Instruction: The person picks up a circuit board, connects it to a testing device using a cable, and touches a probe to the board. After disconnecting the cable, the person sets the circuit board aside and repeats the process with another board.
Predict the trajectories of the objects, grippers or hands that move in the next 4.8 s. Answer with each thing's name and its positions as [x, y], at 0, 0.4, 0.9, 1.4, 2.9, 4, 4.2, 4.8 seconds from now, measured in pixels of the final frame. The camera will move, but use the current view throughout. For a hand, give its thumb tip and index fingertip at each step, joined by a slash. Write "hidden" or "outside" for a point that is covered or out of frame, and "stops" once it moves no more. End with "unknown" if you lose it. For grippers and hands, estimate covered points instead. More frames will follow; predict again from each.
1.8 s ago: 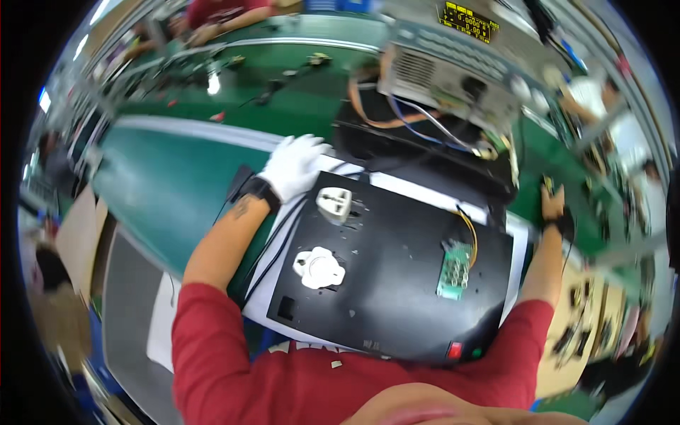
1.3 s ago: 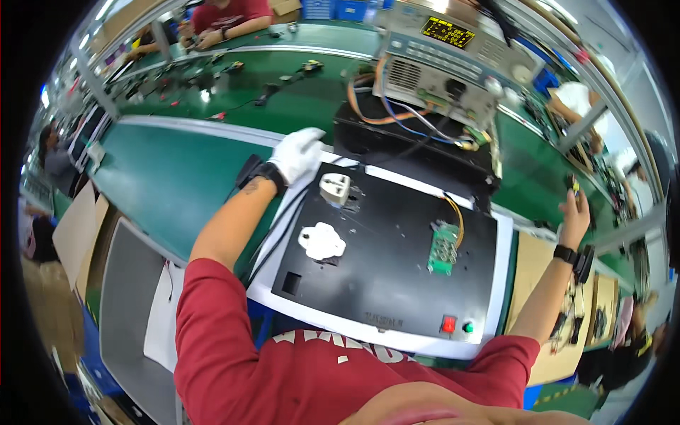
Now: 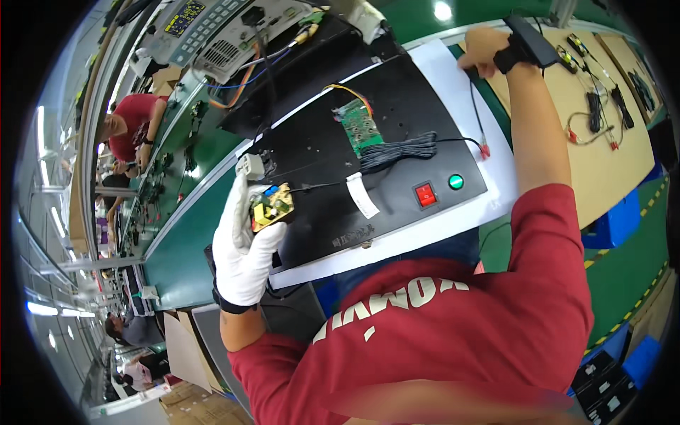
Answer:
open power adapter circuit board with black cable: [272, 206] [282, 219] [208, 187] [245, 202] [265, 215] [268, 219] [265, 217] [270, 212]
left hand: [281, 223]/[241, 174] [295, 241]/[251, 185] [207, 195]/[191, 183] [231, 213]/[229, 192] [269, 240]/[246, 189] [278, 238]/[257, 198] [277, 237]/[253, 196] [283, 232]/[259, 189]
right hand: [467, 60]/[477, 64] [480, 40]/[480, 48] [428, 66]/[447, 60] [347, 116]/[371, 121] [362, 120]/[372, 111] [367, 139]/[381, 120] [371, 136]/[383, 120] [378, 122]/[384, 117]

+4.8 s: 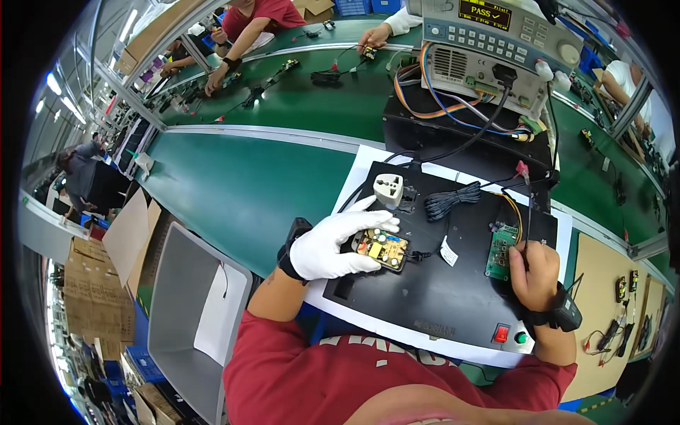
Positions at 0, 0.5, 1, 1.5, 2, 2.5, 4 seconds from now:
open power adapter circuit board with black cable: [384, 249] [381, 238] [253, 117] [316, 104] hidden hidden hidden
open power adapter circuit board with black cable: [586, 138] [586, 138] [586, 138] [586, 138] [586, 138] [586, 138] [550, 304]
left hand: [373, 271]/[391, 218] [384, 260]/[373, 205] [252, 128]/[232, 108] [322, 105]/[307, 103] [365, 94]/[367, 84] [343, 104]/[350, 104] [489, 304]/[537, 245]
right hand: [511, 251]/[520, 254] [587, 270]/[583, 278] [556, 162]/[554, 175] [572, 274]/[573, 247] [587, 250]/[584, 244] [583, 168]/[589, 163] [513, 300]/[522, 280]

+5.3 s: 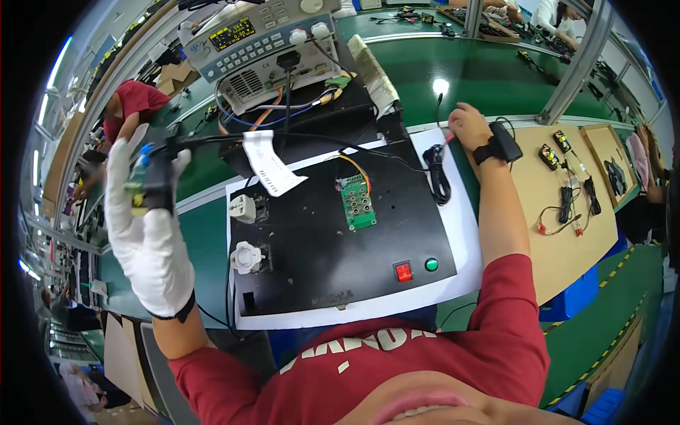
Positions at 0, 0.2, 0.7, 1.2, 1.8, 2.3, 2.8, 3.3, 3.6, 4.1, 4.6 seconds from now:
open power adapter circuit board with black cable: [152, 178] [129, 223] [89, 253] [118, 211] [231, 247] [243, 249] [248, 252] [247, 252] [247, 253] [248, 256] [253, 257]
left hand: [154, 217]/[122, 143] [129, 267]/[95, 192] [84, 287]/[70, 233] [120, 213]/[107, 198] [228, 253]/[217, 220] [242, 264]/[215, 226] [245, 275]/[237, 239] [247, 278]/[235, 236] [244, 284]/[238, 239] [253, 278]/[248, 238] [259, 276]/[251, 238]
right hand: [455, 125]/[451, 116] [446, 124]/[431, 103] [454, 114]/[455, 112] [442, 118]/[448, 117] [345, 199]/[341, 200] [352, 166]/[345, 164] [356, 153]/[355, 155] [365, 161]/[371, 158] [358, 190]/[375, 182] [366, 210]/[382, 195] [370, 207]/[381, 194]

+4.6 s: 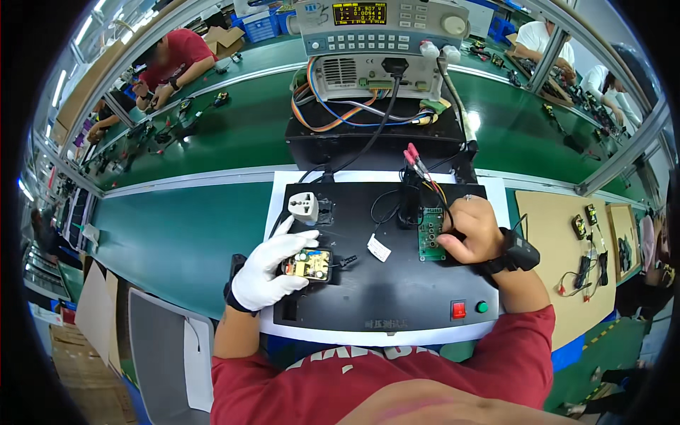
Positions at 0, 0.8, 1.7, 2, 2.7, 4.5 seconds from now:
open power adapter circuit board with black cable: [309, 265] [308, 262] [193, 240] [108, 164] hidden hidden
open power adapter circuit board with black cable: [579, 226] [579, 226] [579, 226] [579, 226] [579, 226] [383, 214]
left hand: [306, 284]/[309, 242] [309, 282]/[310, 236] [203, 266]/[144, 215] [113, 176]/[103, 169] [252, 130]/[242, 129] [431, 257]/[478, 225]
right hand: [438, 240]/[453, 231] [437, 227]/[459, 229] [653, 274]/[623, 252] [434, 119]/[451, 159] [539, 271]/[538, 259] [562, 252]/[559, 233]

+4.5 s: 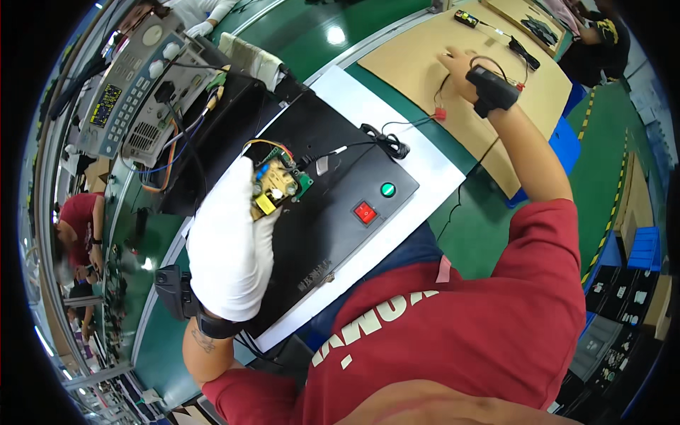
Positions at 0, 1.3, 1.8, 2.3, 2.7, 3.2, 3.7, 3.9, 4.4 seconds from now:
open power adapter circuit board with black cable: [274, 185] [197, 279] [209, 283] [224, 280] [226, 287] [237, 288] [253, 271] [256, 267] [254, 264]
left hand: [268, 204]/[247, 153] [201, 294]/[168, 273] [200, 289]/[185, 268] [234, 295]/[189, 268] [233, 303]/[192, 264] [239, 303]/[196, 264] [245, 300]/[204, 260] stops
right hand: [459, 70]/[439, 58] [272, 74]/[276, 90] [269, 123]/[277, 133] [268, 122]/[274, 132] [284, 153]/[285, 146] [306, 164]/[303, 153] [296, 170]/[294, 147] [294, 169]/[297, 149] [292, 170]/[298, 154]

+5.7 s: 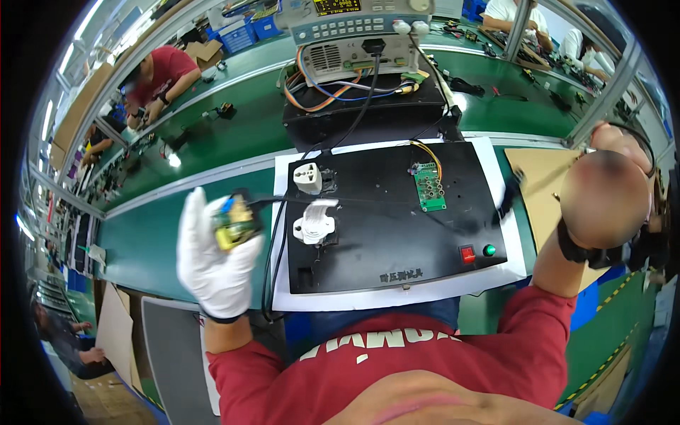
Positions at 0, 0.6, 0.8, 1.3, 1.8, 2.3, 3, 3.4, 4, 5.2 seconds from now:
open power adapter circuit board with black cable: [236, 221] [141, 180] [214, 163] hidden hidden hidden hidden hidden hidden hidden
open power adapter circuit board with black cable: [529, 74] [529, 74] [529, 74] [529, 74] [529, 74] [505, 95] [433, 222] [345, 200] [235, 170] [306, 218]
left hand: [258, 240]/[195, 195] [151, 170]/[132, 181] [218, 165]/[203, 162] [269, 114]/[280, 114] [229, 147]/[221, 140] [261, 126]/[254, 108] [393, 243]/[421, 184] [346, 218]/[339, 163] [261, 187]/[218, 147] [312, 236]/[283, 188]
right hand: [641, 181]/[616, 144] [318, 58]/[304, 28] [436, 154]/[421, 123] [465, 92]/[465, 82] [523, 108]/[523, 101] [502, 115]/[507, 100] [423, 250]/[421, 201] [509, 189]/[493, 185] [519, 153]/[522, 156] [444, 165]/[443, 159]

